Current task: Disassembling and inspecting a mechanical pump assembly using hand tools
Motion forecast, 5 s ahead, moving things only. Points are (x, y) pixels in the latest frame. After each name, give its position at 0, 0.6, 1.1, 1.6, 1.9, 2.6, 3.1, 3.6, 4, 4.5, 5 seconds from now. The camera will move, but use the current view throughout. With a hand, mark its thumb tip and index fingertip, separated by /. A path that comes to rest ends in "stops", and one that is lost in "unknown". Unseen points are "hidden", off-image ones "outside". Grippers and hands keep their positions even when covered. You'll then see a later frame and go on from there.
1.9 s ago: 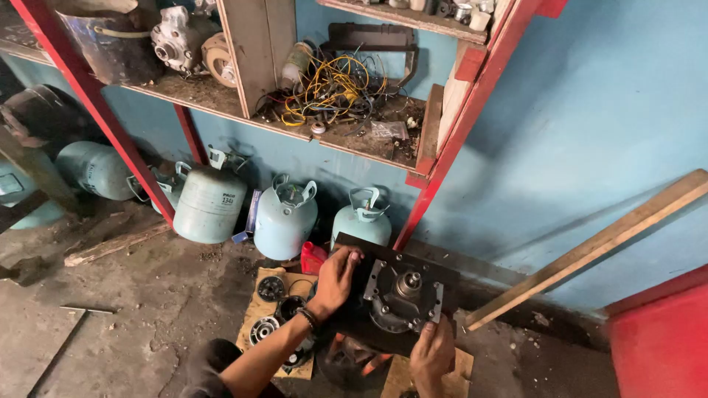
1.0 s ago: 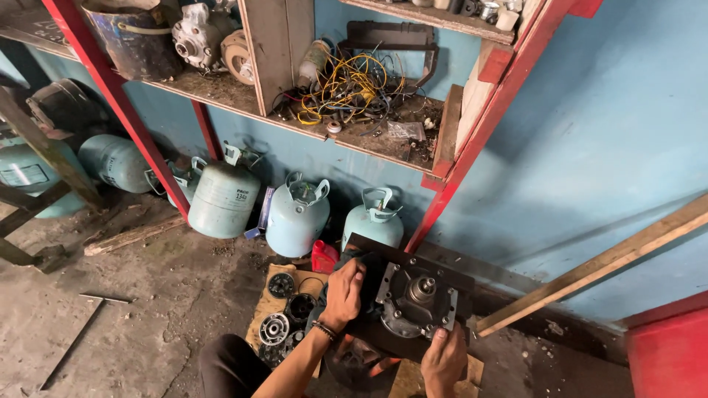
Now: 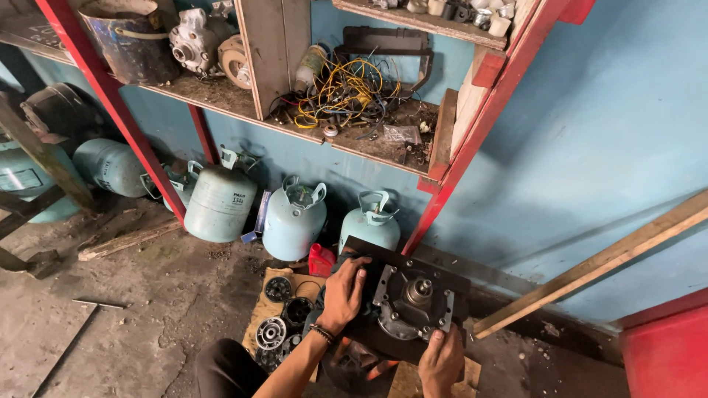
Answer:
small steel bolt: (366, 265) (366, 277) (376, 297) (382, 302) (382, 298) (383, 306) (382, 304) (382, 301) (384, 302) (388, 299) (391, 299)
left hand: (363, 273)/(368, 262) (368, 280)/(369, 265) (376, 301)/(381, 292) (382, 309)/(386, 299) (377, 304)/(383, 296) (384, 313)/(385, 300) (381, 311)/(385, 300) (383, 308)/(385, 298) (383, 306)/(385, 300) (388, 302)/(393, 296) (393, 305)/(396, 299)
right hand: (440, 333)/(439, 326) (439, 333)/(439, 324) (439, 335)/(437, 329) (440, 336)/(438, 329) (440, 335)/(439, 329) (417, 326)/(431, 312) (408, 313)/(433, 291) (416, 321)/(435, 298) (424, 326)/(439, 304) (421, 310)/(427, 296) (399, 298)/(395, 294)

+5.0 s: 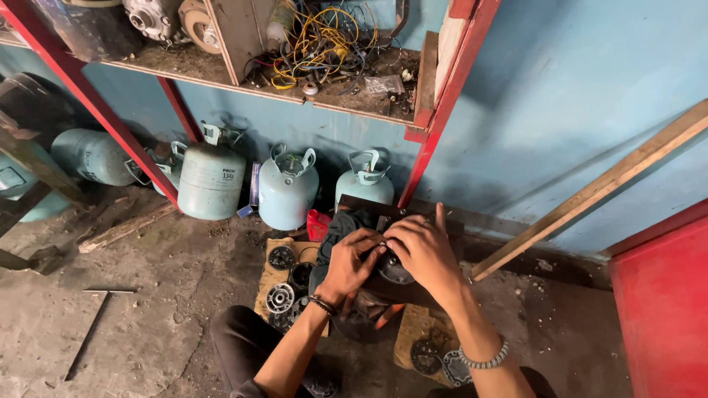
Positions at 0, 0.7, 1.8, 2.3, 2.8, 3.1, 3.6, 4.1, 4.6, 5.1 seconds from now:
left hand: (385, 248)/(388, 243) (383, 256)/(379, 231) (373, 258)/(375, 241) (368, 260)/(371, 243) (366, 257)/(369, 241) (365, 256)/(369, 240) (365, 257)/(368, 241) (365, 256)/(369, 241) (371, 253)/(373, 238) (392, 257)/(386, 250)
right hand: (391, 242)/(387, 238) (390, 248)/(387, 245) (376, 242)/(391, 245) (390, 252)/(389, 243) (375, 238)/(392, 244) (377, 245)/(388, 245) (376, 247)/(390, 248) (379, 252)/(384, 243) (391, 244)/(401, 237) (463, 268)/(465, 261)

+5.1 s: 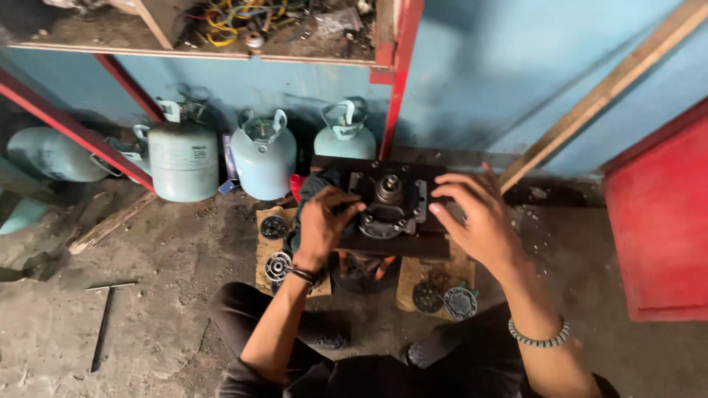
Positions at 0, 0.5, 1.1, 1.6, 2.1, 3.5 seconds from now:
left hand: (364, 207)/(359, 201) (353, 214)/(361, 205) (356, 223)/(356, 194) (292, 208)/(313, 189) (316, 223)/(319, 195) (320, 226)/(338, 203)
right hand: (435, 205)/(436, 198) (523, 256)/(525, 252) (483, 317)/(485, 312) (426, 337)/(427, 336) (424, 336)/(425, 335) (417, 346)/(419, 345)

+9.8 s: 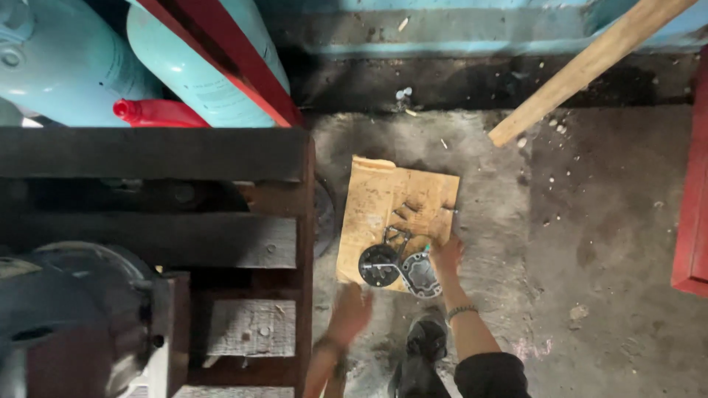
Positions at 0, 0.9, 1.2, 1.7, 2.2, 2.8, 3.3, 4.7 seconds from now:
cardboard sheet holding pump parts: (397, 226) (416, 227) (433, 218) (407, 207) (406, 204) (406, 199) (431, 189) (361, 238)
dark round valve plate: (379, 265) (377, 246) (382, 234) (369, 217) (359, 221) (357, 224) (384, 219) (331, 267)
silver pump end cover: (421, 274) (416, 261) (424, 249) (407, 220) (386, 232) (382, 240) (410, 241) (372, 279)
small bent metal wrench: (395, 266) (393, 252) (399, 240) (387, 224) (375, 234) (376, 243) (399, 239) (356, 274)
low wooden stool: hidden hidden hidden (301, 341) (301, 341) (301, 341) (301, 341) outside
left hand: (370, 299)/(355, 293) (378, 254)/(358, 252) (392, 252)/(373, 246) (360, 247)/(353, 246) (360, 252)/(360, 247) (368, 251)/(366, 243) (381, 241)/(382, 238) (321, 361)/(315, 352)
right hand: (430, 241)/(449, 238) (459, 254)/(461, 253) (479, 247)/(485, 245) (449, 218)/(454, 217) (431, 226)/(437, 228) (434, 222)/(438, 226) (458, 220)/(460, 219) (473, 257)/(473, 248)

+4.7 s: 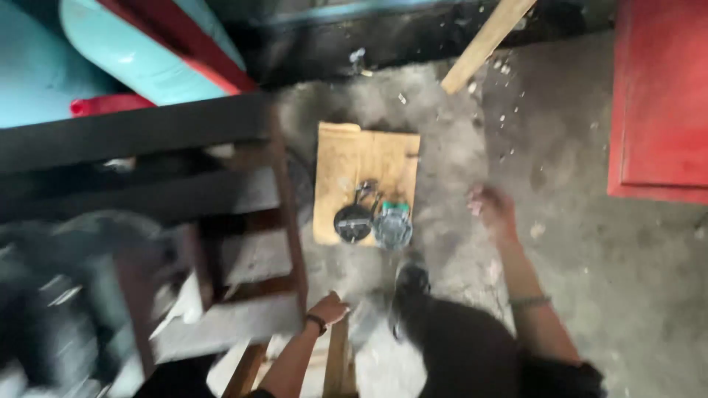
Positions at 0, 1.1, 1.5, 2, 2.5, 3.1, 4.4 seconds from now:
small bent metal wrench: (368, 224) (357, 220) (351, 215) (300, 275) (294, 274) (274, 280) (400, 209)
low wooden stool: (310, 359) (282, 362) (292, 353) (314, 346) stops
left hand: (349, 304)/(343, 298) outside (289, 380)/(286, 375) (237, 330)/(252, 330) (220, 315)/(249, 330) (184, 347)/(214, 353) (259, 312)/(267, 316)
right hand: (475, 191)/(474, 183) (345, 258)/(353, 263) (330, 256)/(338, 260) (251, 325)/(256, 306) (242, 323)/(242, 313) (206, 344)/(207, 334) (389, 245)/(387, 231)

